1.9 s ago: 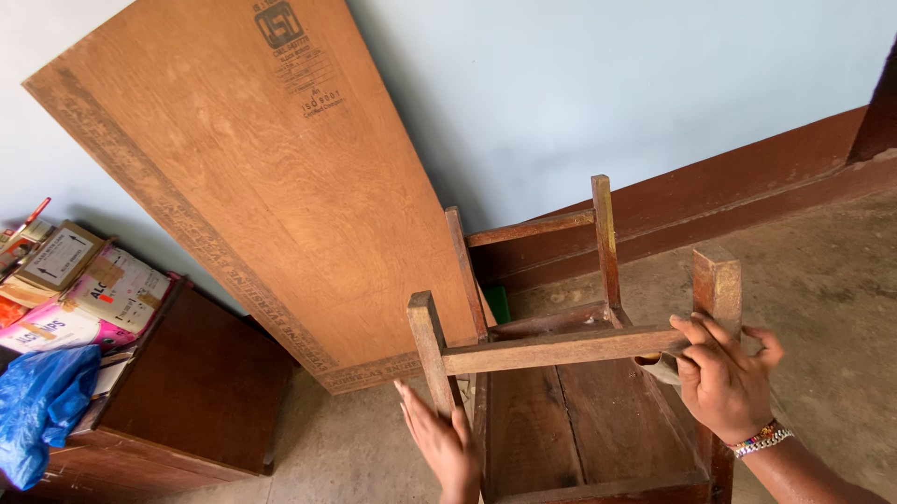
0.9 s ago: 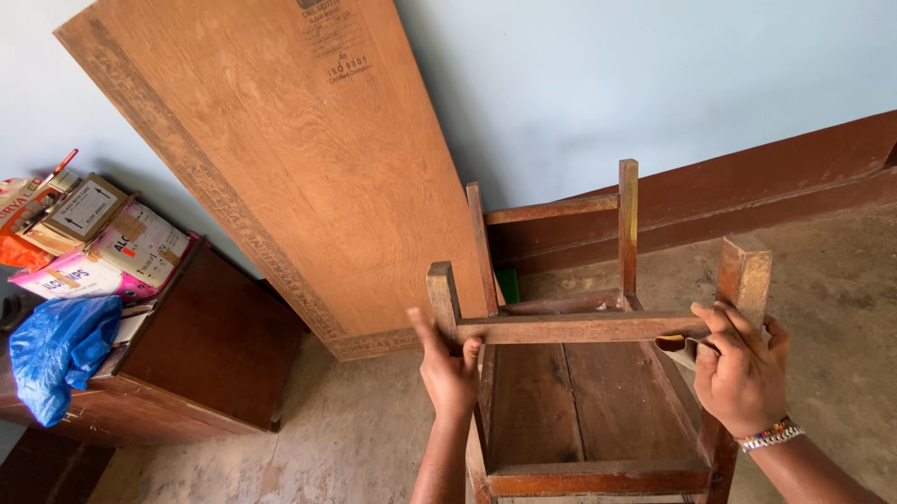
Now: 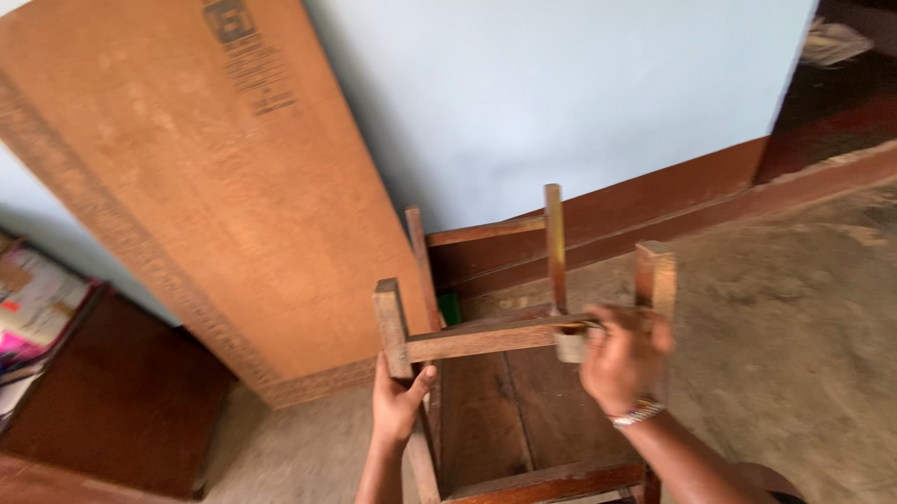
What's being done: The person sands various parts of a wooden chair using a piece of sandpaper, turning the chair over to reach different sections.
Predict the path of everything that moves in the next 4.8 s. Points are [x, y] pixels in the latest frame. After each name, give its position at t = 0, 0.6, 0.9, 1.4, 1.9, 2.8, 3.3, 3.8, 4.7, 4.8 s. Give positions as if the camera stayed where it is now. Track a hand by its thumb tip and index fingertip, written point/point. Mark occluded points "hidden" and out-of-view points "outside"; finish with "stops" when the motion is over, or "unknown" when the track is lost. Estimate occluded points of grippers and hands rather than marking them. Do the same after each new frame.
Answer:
wooden chair: [512, 392] [531, 368] [525, 376] [539, 394] [538, 388] [542, 385] [541, 387] [532, 386] [554, 404] [558, 401]
folded piece of sandpaper: [573, 343] [574, 325] [757, 322] [733, 389] [726, 384] hidden hidden [678, 432] [715, 390] [714, 378]
left hand: [430, 367]/[408, 345] [432, 357]/[409, 337] [437, 361]/[411, 345] [454, 356]/[435, 336] [455, 347]/[441, 322] [451, 377]/[447, 369] [450, 354]/[446, 344] [462, 187]/[457, 200] [411, 277]/[399, 235] [408, 277]/[395, 236]
right hand: [598, 318]/[593, 308] [600, 305]/[603, 299] [781, 322]/[791, 328] [734, 384]/[730, 388] [723, 393]/[717, 382] [701, 399]/[679, 403] [700, 425]/[672, 425] [669, 432]/[642, 421] [713, 392]/[678, 391] [708, 384]/[681, 383]

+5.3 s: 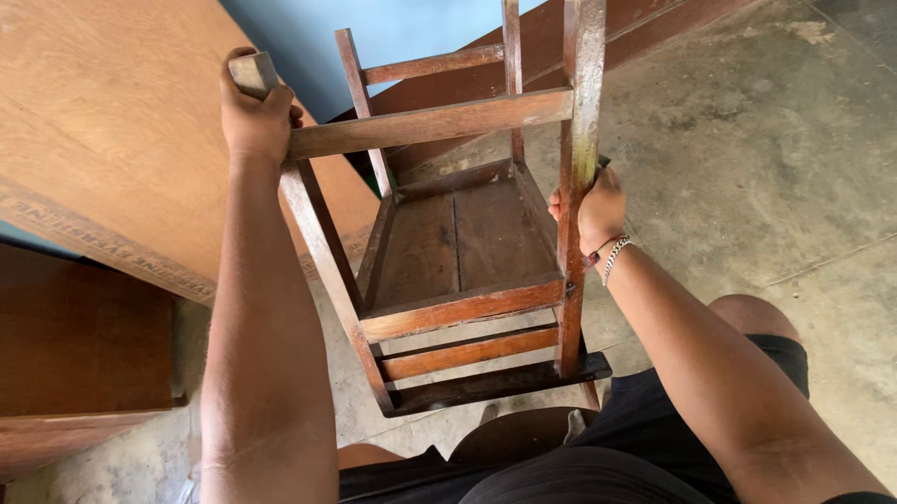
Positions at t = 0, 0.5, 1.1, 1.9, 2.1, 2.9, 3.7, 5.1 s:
wooden chair: [455, 245] [457, 229] [447, 270] [465, 266] [471, 255] [475, 263] [473, 253] [468, 262]
folded piece of sandpaper: [601, 164] [559, 139] [548, 167] [562, 189] [567, 181] [530, 95] [521, 76] [513, 77]
left hand: [284, 98]/[259, 52] [279, 102]/[254, 72] [273, 202]/[240, 169] [485, 108]/[458, 132] [489, 114]/[460, 171] [482, 120]/[460, 174] [478, 127]/[458, 177] [470, 126]/[457, 177]
right hand: [601, 168]/[574, 177] [561, 145]/[536, 155] [548, 175]/[528, 191] [561, 194]/[537, 206] [570, 186]/[553, 193] [538, 97]/[546, 86] [517, 72]/[535, 87] [508, 75]/[531, 98]

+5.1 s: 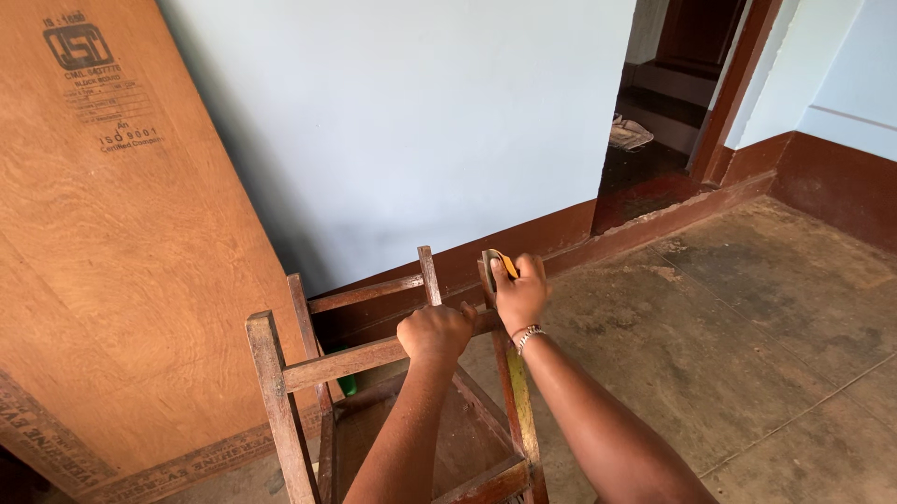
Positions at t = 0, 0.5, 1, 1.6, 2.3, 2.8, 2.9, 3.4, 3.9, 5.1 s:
wooden chair: [455, 434] [450, 427] [452, 417] [448, 423] [450, 417] [451, 418] [452, 423] [451, 430] [448, 432] [454, 421]
folded piece of sandpaper: [499, 266] [505, 291] [506, 300] [510, 309] [503, 323] [506, 368] [506, 369] [504, 371] [495, 330] [511, 377]
right hand: [496, 264]/[513, 284] [497, 288]/[513, 306] [501, 291]/[511, 311] [507, 298]/[507, 314] [502, 310]/[510, 326] [506, 360]/[519, 372] [506, 363]/[519, 377] [503, 362]/[513, 372] [493, 323]/[506, 337] [508, 362]/[521, 378]

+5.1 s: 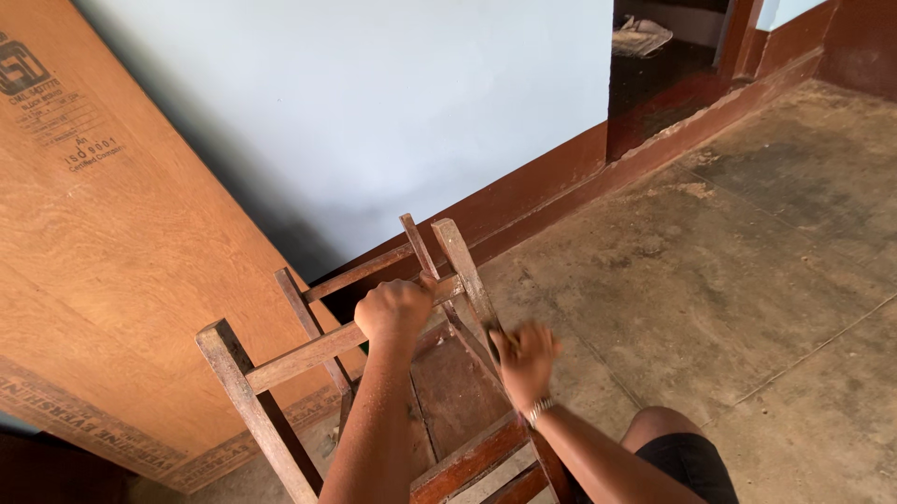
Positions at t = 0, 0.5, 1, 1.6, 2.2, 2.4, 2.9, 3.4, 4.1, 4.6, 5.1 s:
wooden chair: [435, 399] [440, 396] [447, 394] [453, 396] [452, 394] [450, 391] [451, 391] [465, 396] [473, 376] [479, 364] [481, 354]
folded piece of sandpaper: [498, 344] [520, 402] [527, 405] [527, 412] [527, 411] [531, 418] [519, 387] [545, 393] [556, 358] [561, 367] [550, 377]
left hand: [425, 274]/[408, 323] [421, 269]/[403, 322] [421, 270]/[403, 324] [420, 270]/[408, 323] [434, 269]/[416, 323] [429, 267]/[416, 319] [438, 268]/[418, 322] [462, 264]/[440, 317] [490, 237]/[456, 289] [499, 256]/[452, 292] [500, 258]/[455, 299]
right hand: [492, 330]/[508, 344] [517, 395]/[533, 406] [523, 399]/[539, 410] [523, 407]/[538, 412] [524, 404]/[531, 385] [529, 412]/[536, 387] [521, 380]/[525, 351] [548, 384]/[536, 371] [558, 351]/[547, 348] [559, 363]/[561, 367] [547, 369]/[558, 372]

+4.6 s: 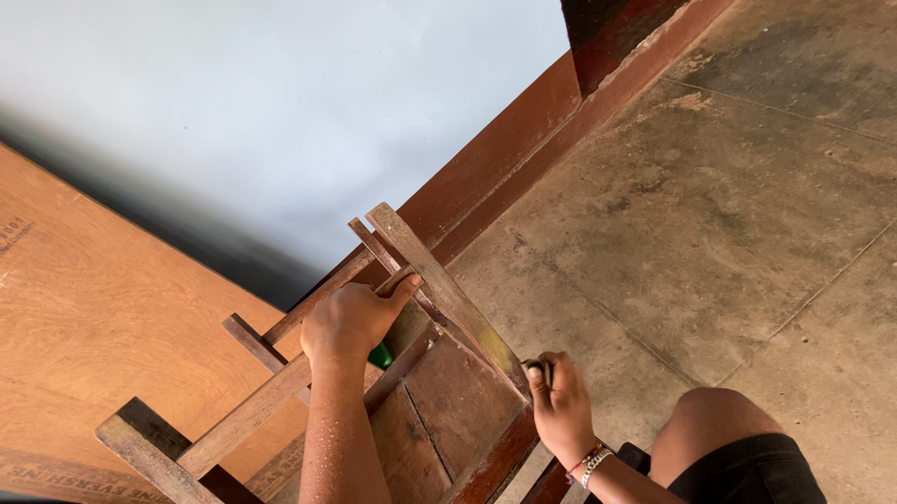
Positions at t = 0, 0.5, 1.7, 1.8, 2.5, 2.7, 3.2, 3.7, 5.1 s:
wooden chair: [421, 413] [420, 402] [424, 406] [426, 407] [423, 405] [422, 404] [408, 409] [400, 434] [417, 443]
folded piece of sandpaper: [537, 372] [527, 386] [530, 385] [538, 380] [525, 380] [518, 381] [533, 381] [494, 339] [429, 221]
right hand: [532, 370]/[539, 370] [521, 377]/[535, 378] [526, 380]/[539, 386] [530, 377]/[541, 383] [521, 370]/[535, 377] [511, 374]/[526, 379] [526, 377]/[542, 382] [481, 330]/[498, 337] [410, 220]/[444, 230]

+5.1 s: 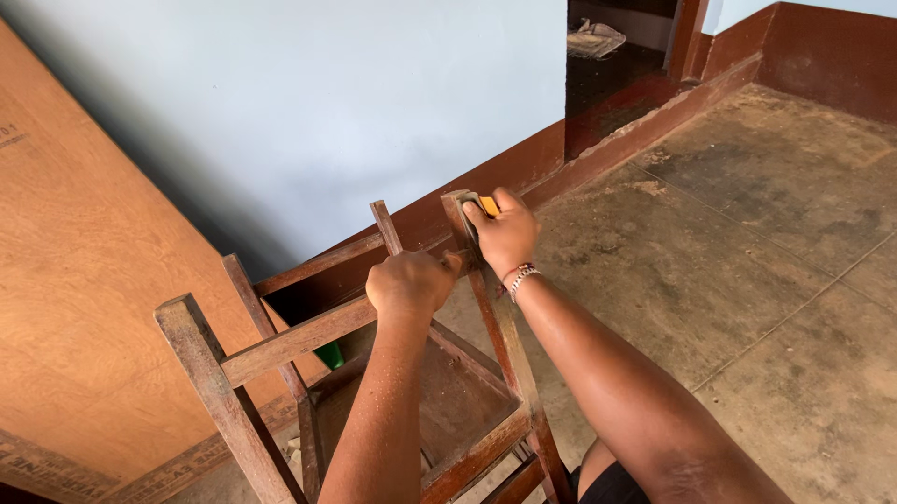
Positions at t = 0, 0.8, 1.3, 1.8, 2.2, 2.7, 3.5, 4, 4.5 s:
wooden chair: [437, 399] [434, 394] [432, 392] [435, 397] [434, 396] [436, 389] [435, 385] [451, 405] [456, 410]
folded piece of sandpaper: [478, 209] [514, 339] [485, 250] [519, 359] [467, 212] [538, 388] [550, 378] [512, 397] [515, 387]
left hand: [456, 251]/[424, 300] [449, 250]/[422, 302] [444, 252]/[422, 300] [439, 249]/[423, 302] [444, 253]/[422, 298] [437, 251]/[420, 301] [433, 248]/[413, 299] [452, 253]/[428, 296] [454, 248]/[430, 295]
right hand: [463, 204]/[488, 219] [506, 329]/[521, 343] [475, 241]/[494, 261] [510, 347]/[524, 363] [452, 205]/[480, 224] [535, 383]/[545, 395] [546, 372]/[549, 366] [522, 396]/[517, 392] [537, 393]/[527, 390]

